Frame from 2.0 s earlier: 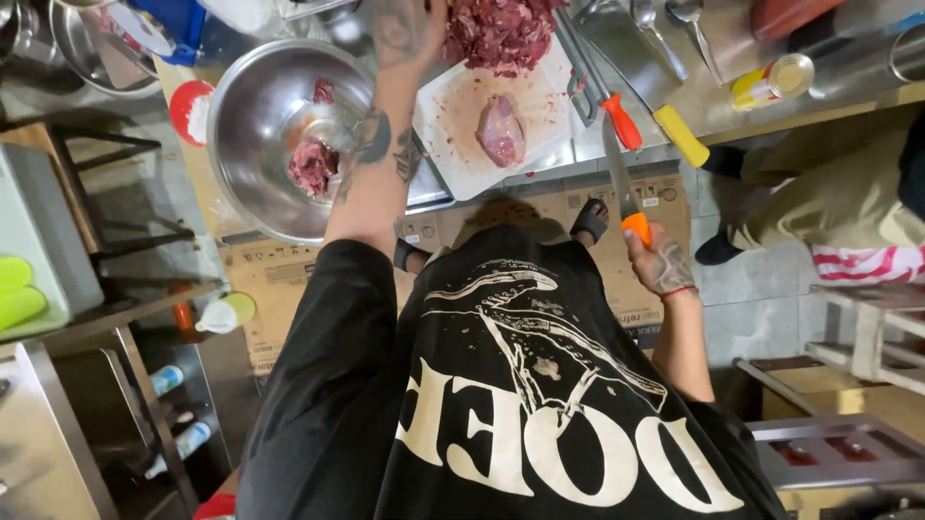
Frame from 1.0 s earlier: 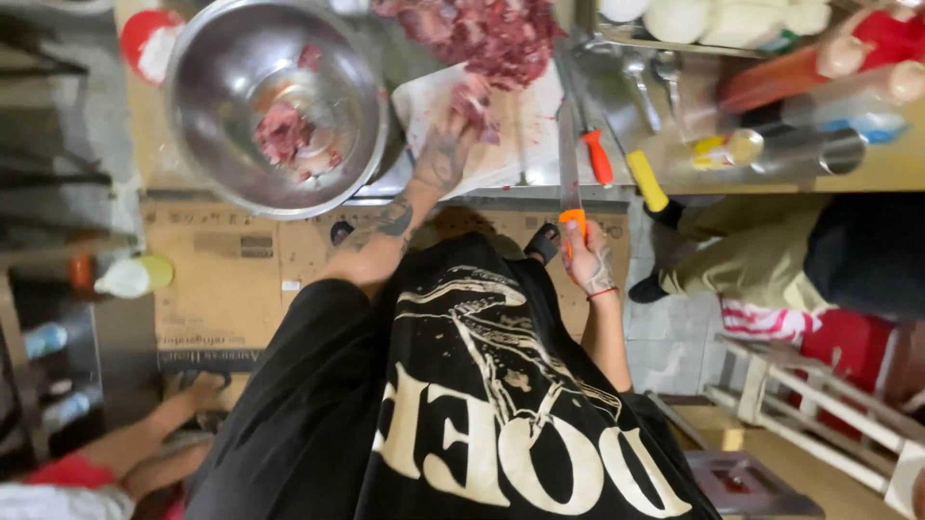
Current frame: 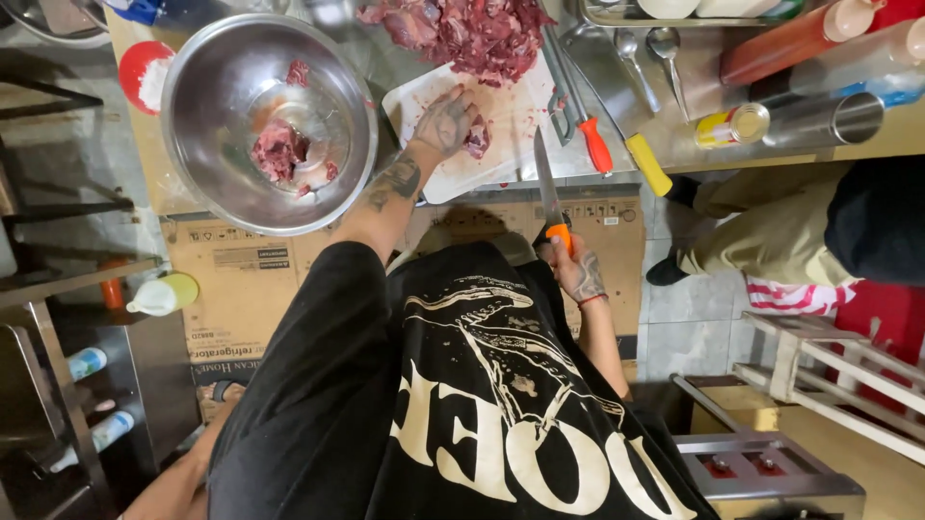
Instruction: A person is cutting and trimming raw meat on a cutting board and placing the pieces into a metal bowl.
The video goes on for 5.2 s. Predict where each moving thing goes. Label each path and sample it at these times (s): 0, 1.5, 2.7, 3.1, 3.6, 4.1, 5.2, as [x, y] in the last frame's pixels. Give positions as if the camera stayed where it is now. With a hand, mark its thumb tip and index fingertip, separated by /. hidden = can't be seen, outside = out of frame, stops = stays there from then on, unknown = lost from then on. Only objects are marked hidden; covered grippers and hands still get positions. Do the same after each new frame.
orange-handled knife: [551, 199] [543, 188] [547, 190] [544, 182] [484, 189] [462, 176] [464, 174]
left hand: [469, 124]/[479, 119] [458, 154]/[456, 158] [467, 129]/[465, 134] [469, 140]/[466, 142] [458, 168]/[449, 167] [452, 170]/[450, 179] [400, 122]/[411, 128]
right hand: [556, 235]/[552, 243] [548, 223]/[547, 245] [551, 224]/[549, 235] [541, 209]/[538, 231] [497, 221]/[506, 227] [478, 200]/[490, 194] [482, 204]/[487, 194]

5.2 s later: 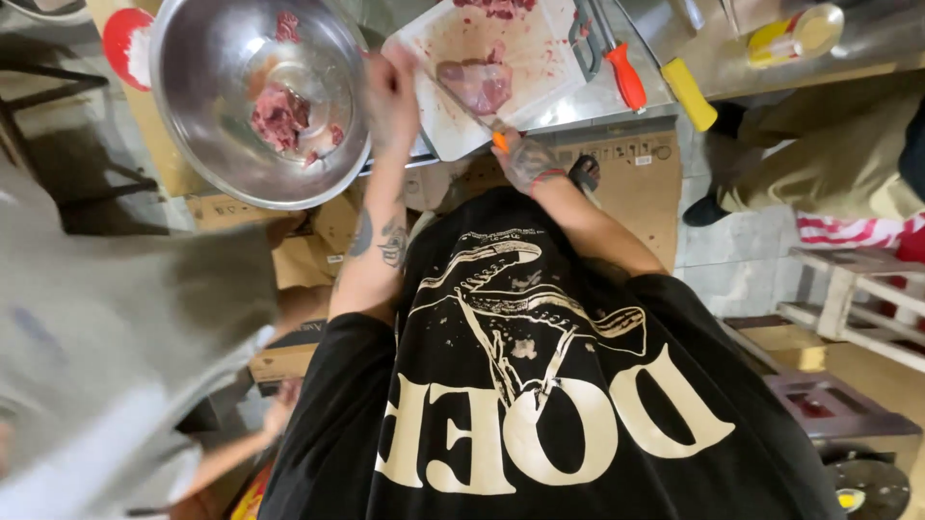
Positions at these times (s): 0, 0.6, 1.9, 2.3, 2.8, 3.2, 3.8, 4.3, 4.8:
orange-handled knife: [477, 118] [623, 174] [567, 144] [563, 142] [508, 107] [513, 104] [475, 105] [505, 141] [456, 97]
chunk of raw meat: [478, 84] [478, 84] [487, 84] [483, 84] [482, 88] [481, 82] [472, 88] [459, 87] [459, 87]
right hand: [498, 151]/[504, 139] [617, 207]/[613, 222] [574, 184]/[575, 198] [562, 173]/[560, 185] [509, 133]/[497, 142] [511, 134]/[504, 146] [482, 135]/[479, 154] [516, 174]/[509, 191] [466, 137]/[474, 145]

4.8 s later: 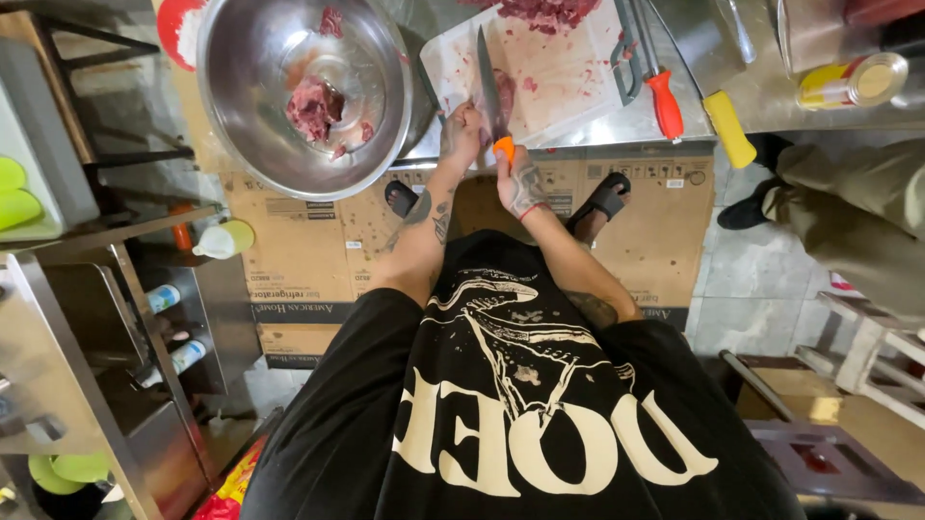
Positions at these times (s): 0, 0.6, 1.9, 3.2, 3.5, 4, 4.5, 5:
orange-handled knife: [494, 108] [489, 120] [526, 190] [497, 142] [488, 131] [490, 141] [487, 139] [504, 158]
left hand: [471, 113]/[481, 116] [470, 110]/[486, 117] [465, 121]/[468, 132] [474, 127]/[471, 140] [477, 135]/[475, 143] [483, 139]/[479, 143] [476, 133]/[472, 139] [476, 138]/[469, 143]
right hand: [499, 150]/[507, 157] [495, 160]/[500, 167] [547, 229]/[552, 226] [509, 179]/[516, 179] [503, 168]/[513, 165] [505, 175]/[510, 181] [506, 176]/[513, 172] [517, 195]/[536, 187]

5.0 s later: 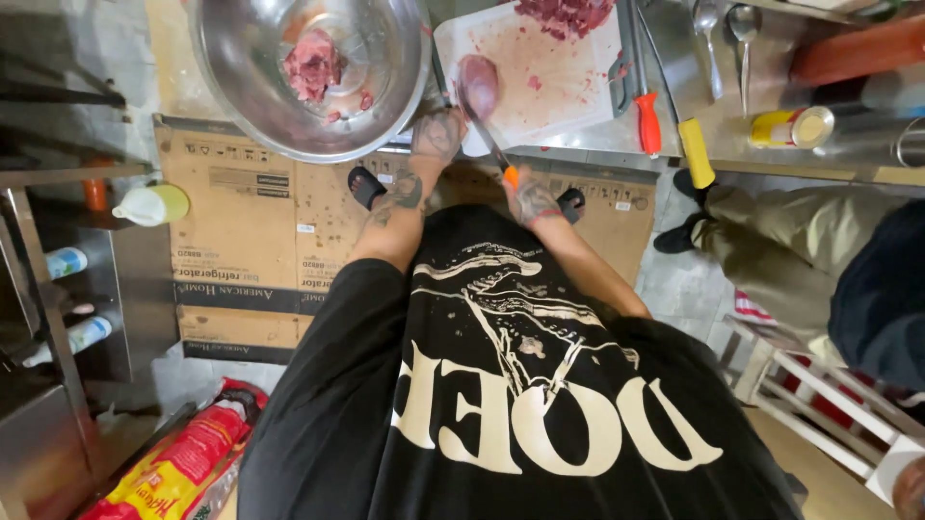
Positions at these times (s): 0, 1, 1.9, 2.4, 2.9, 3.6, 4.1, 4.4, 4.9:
orange-handled knife: [488, 142] [479, 114] [571, 179] [591, 182] [591, 164] [580, 169] [572, 165] [544, 146] [534, 134]
chunk of raw meat: [478, 85] [484, 91] [484, 91] [496, 110] [511, 89] [526, 84] [500, 88] [499, 93] [491, 103]
right hand: [498, 180]/[514, 176] [490, 155]/[497, 147] [580, 220]/[576, 225] [594, 213]/[592, 216] [590, 202]/[588, 216] [581, 199]/[576, 210] [570, 194]/[563, 204] [548, 177]/[541, 188] [543, 163]/[547, 167]

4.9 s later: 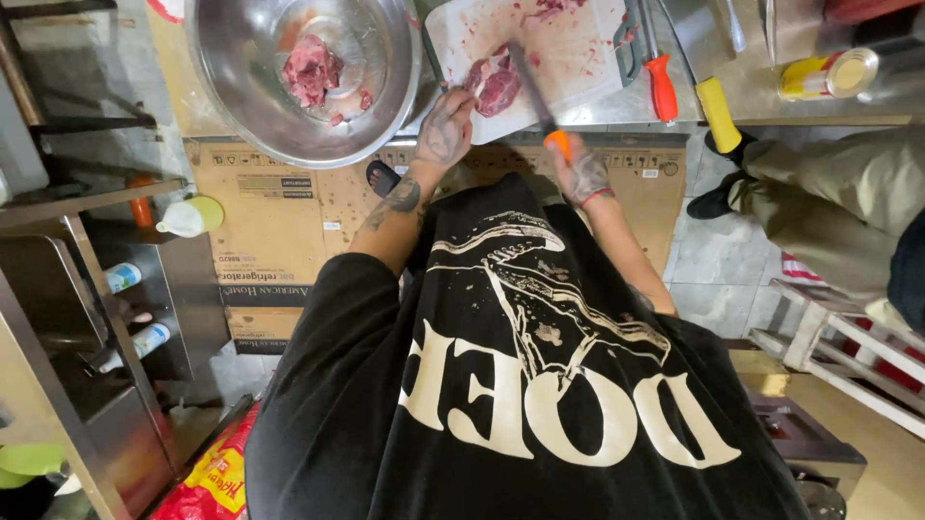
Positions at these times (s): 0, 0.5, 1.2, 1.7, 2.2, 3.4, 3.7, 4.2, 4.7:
orange-handled knife: [541, 110] [521, 101] [596, 111] [480, 87] [433, 75] [637, 142] [627, 139] [632, 146] [603, 143]
chunk of raw meat: [493, 82] [495, 84] [509, 66] [372, 71] [222, 98] [535, 24] [540, 45] [547, 72] [548, 76]
left hand: [463, 116]/[476, 98] [490, 75]/[494, 62] [515, 98]/[509, 45] [374, 71]/[375, 13] [256, 100]/[216, 61] [538, 27]/[527, 25] [530, 28]/[525, 45] [534, 107]/[547, 77] [555, 75]/[555, 72]
right hand: [553, 139]/[559, 143] [527, 133]/[524, 139] [590, 141]/[583, 152] [483, 113]/[476, 122] [447, 103]/[444, 116] [631, 169]/[623, 174] [625, 166]/[619, 173] [630, 170]/[622, 173] [604, 168]/[598, 166]

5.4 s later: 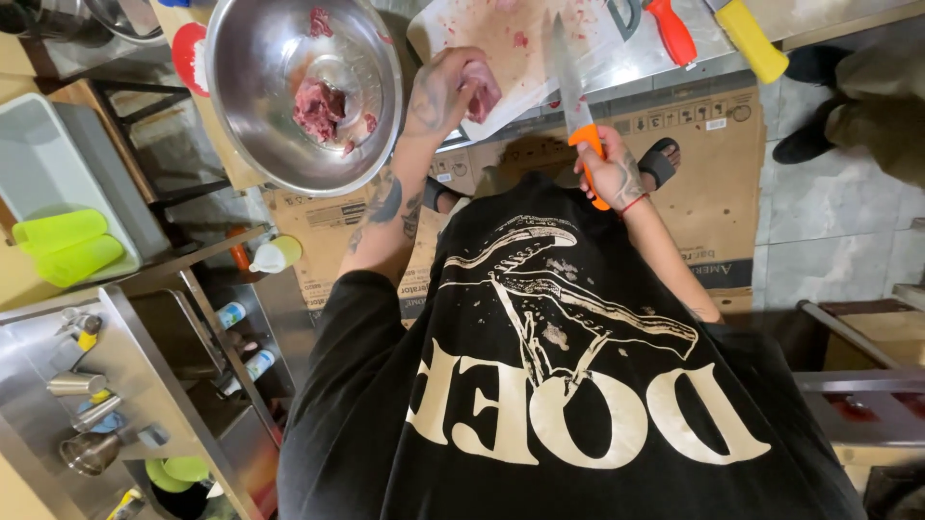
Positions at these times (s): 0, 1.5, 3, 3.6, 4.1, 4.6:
orange-handled knife: [577, 113] [527, 80] [528, 86] [519, 71] [525, 101] [585, 125]
chunk of raw meat: [478, 87] [502, 40] [509, 44] [505, 48] [506, 41] [479, 40]
left hand: [468, 76]/[490, 70] [495, 21]/outside [500, 26]/outside [493, 27]/outside [489, 27]/outside [493, 61]/[476, 48]
right hand: [582, 142]/[585, 136] [541, 109]/[543, 85] [538, 133]/[542, 104] [526, 118]/[532, 87] [541, 152]/[544, 119] [604, 170]/[606, 138]

